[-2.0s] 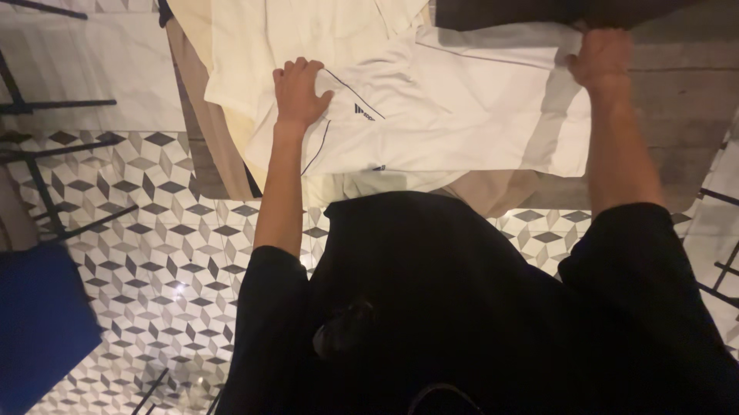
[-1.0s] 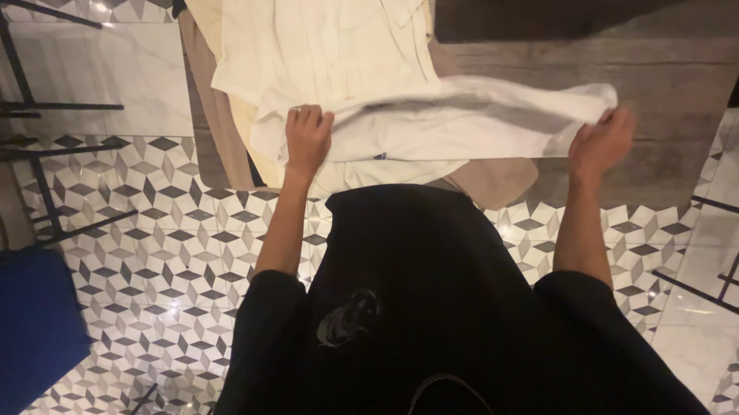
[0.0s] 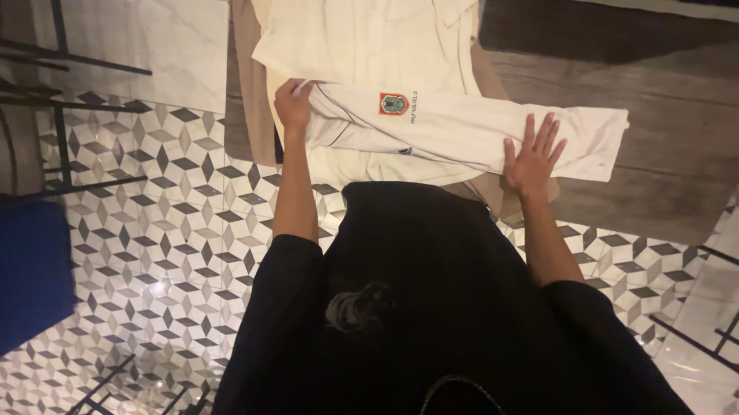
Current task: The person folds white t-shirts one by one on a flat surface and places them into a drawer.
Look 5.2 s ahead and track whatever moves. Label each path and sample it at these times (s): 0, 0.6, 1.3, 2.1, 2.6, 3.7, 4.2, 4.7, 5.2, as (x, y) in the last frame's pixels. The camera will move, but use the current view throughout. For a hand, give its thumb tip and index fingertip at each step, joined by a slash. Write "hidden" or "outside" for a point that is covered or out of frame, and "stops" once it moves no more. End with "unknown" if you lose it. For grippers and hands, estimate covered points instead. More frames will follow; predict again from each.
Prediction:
white t-shirt with orange crest: (456, 129) (452, 131) (451, 124) (459, 119) (462, 115) (482, 129) (495, 123) (505, 123) (502, 124)
left hand: (310, 82)/(304, 80) (292, 80)/(291, 72) (311, 83)/(301, 61) (323, 101)/(313, 85) (315, 102)/(315, 80) (419, 135)/(427, 98) (404, 123)/(406, 90) (488, 116)/(508, 83) (558, 146)/(589, 123)
right hand: (507, 142)/(532, 116) (505, 142)/(531, 117) (426, 102)/(434, 82) (337, 78)/(318, 54) (331, 78)/(334, 60) (448, 117)/(478, 94) (529, 134)/(552, 109) (574, 139)/(611, 127) (600, 148)/(635, 145)

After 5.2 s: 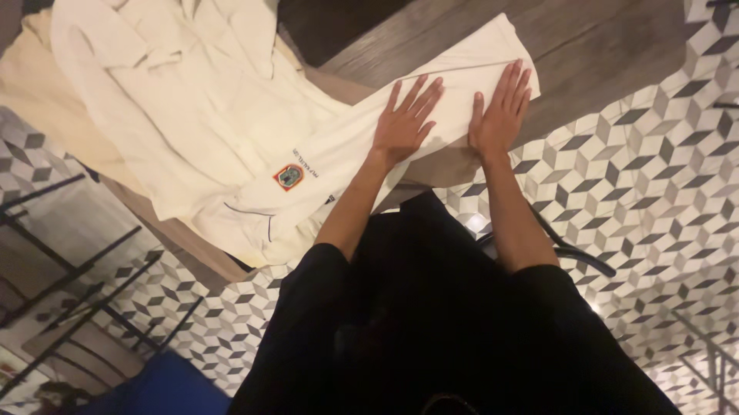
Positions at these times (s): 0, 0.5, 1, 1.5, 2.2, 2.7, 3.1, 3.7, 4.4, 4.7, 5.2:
white t-shirt with orange crest: (369, 141) (374, 124) (369, 128) (361, 134) (372, 123) (380, 115) (386, 120) (403, 137) (367, 164) (365, 155) (350, 157)
left hand: (434, 123)/(443, 86) (493, 62)/(527, 33) (447, 95)/(447, 53) (306, 173)/(289, 152) (353, 113)/(351, 84) (472, 47)/(482, 4) (493, 36)/(494, 6) (496, 39)/(504, 16) (379, 122)/(387, 102) (403, 136)/(391, 101) (351, 191)/(330, 167)
right hand: (479, 92)/(512, 64) (494, 86)/(519, 58) (486, 90)/(510, 60) (483, 88)/(509, 59) (507, 87)/(538, 83) (515, 74)/(550, 85) (516, 85)/(519, 93) (527, 97)/(539, 92) (405, 185)/(416, 166) (424, 138)/(435, 113) (407, 135)/(413, 92)

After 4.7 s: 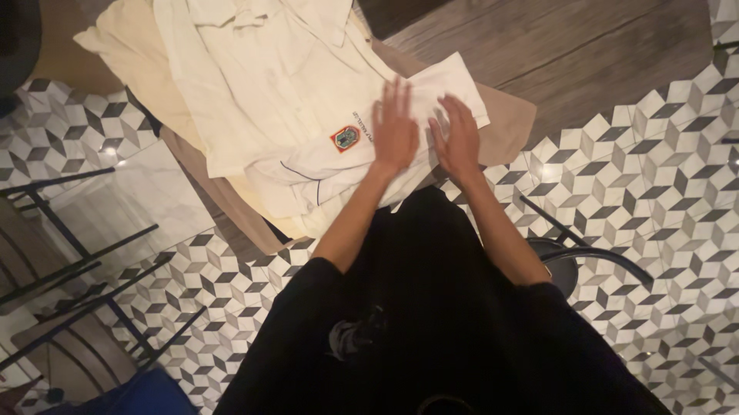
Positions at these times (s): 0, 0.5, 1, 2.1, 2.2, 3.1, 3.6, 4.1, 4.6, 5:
white t-shirt with orange crest: (375, 136) (361, 140) (338, 156) (343, 164) (338, 166) (360, 133) (374, 140) (401, 130) (418, 131) (412, 142)
left hand: (410, 124)/(402, 89) (359, 171)/(342, 145) (307, 221)/(273, 228) (297, 192)/(282, 190) (298, 192)/(281, 188) (356, 162)/(337, 146) (361, 154)/(340, 129) (377, 139)/(358, 110) (400, 148)/(391, 128) (406, 159)/(402, 125)
right hand: (430, 121)/(441, 98) (414, 125)/(422, 87) (327, 148)/(312, 127) (303, 162)/(303, 151) (299, 158)/(287, 151) (435, 71)/(436, 53) (381, 154)/(366, 121) (437, 146)/(453, 137) (430, 138)/(441, 137) (425, 136)/(419, 138)

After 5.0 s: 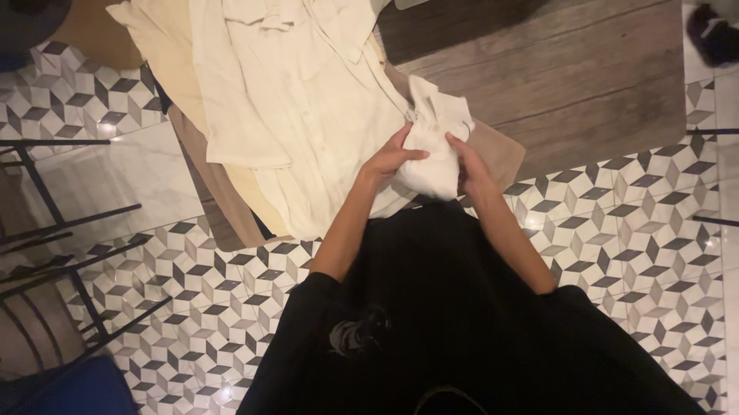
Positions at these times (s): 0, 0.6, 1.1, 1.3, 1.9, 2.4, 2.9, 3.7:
white t-shirt with orange crest: (434, 141) (430, 126) (427, 125) (429, 121) (448, 110) (448, 110) (448, 110) (406, 137)
dark translucent cabinet door: outside outside outside outside outside outside outside (419, 44)
left hand: (427, 155)/(425, 126) (411, 142)/(392, 117) (407, 141)/(396, 110) (423, 165)/(421, 134) (470, 50)/(465, 25) outside (559, 25)/outside (400, 160)/(365, 143)
right hand: (448, 135)/(439, 140) (448, 136)/(465, 112) (431, 138)/(459, 105) (428, 160)/(439, 127) (574, 20)/(566, 12) outside outside (466, 142)/(467, 133)

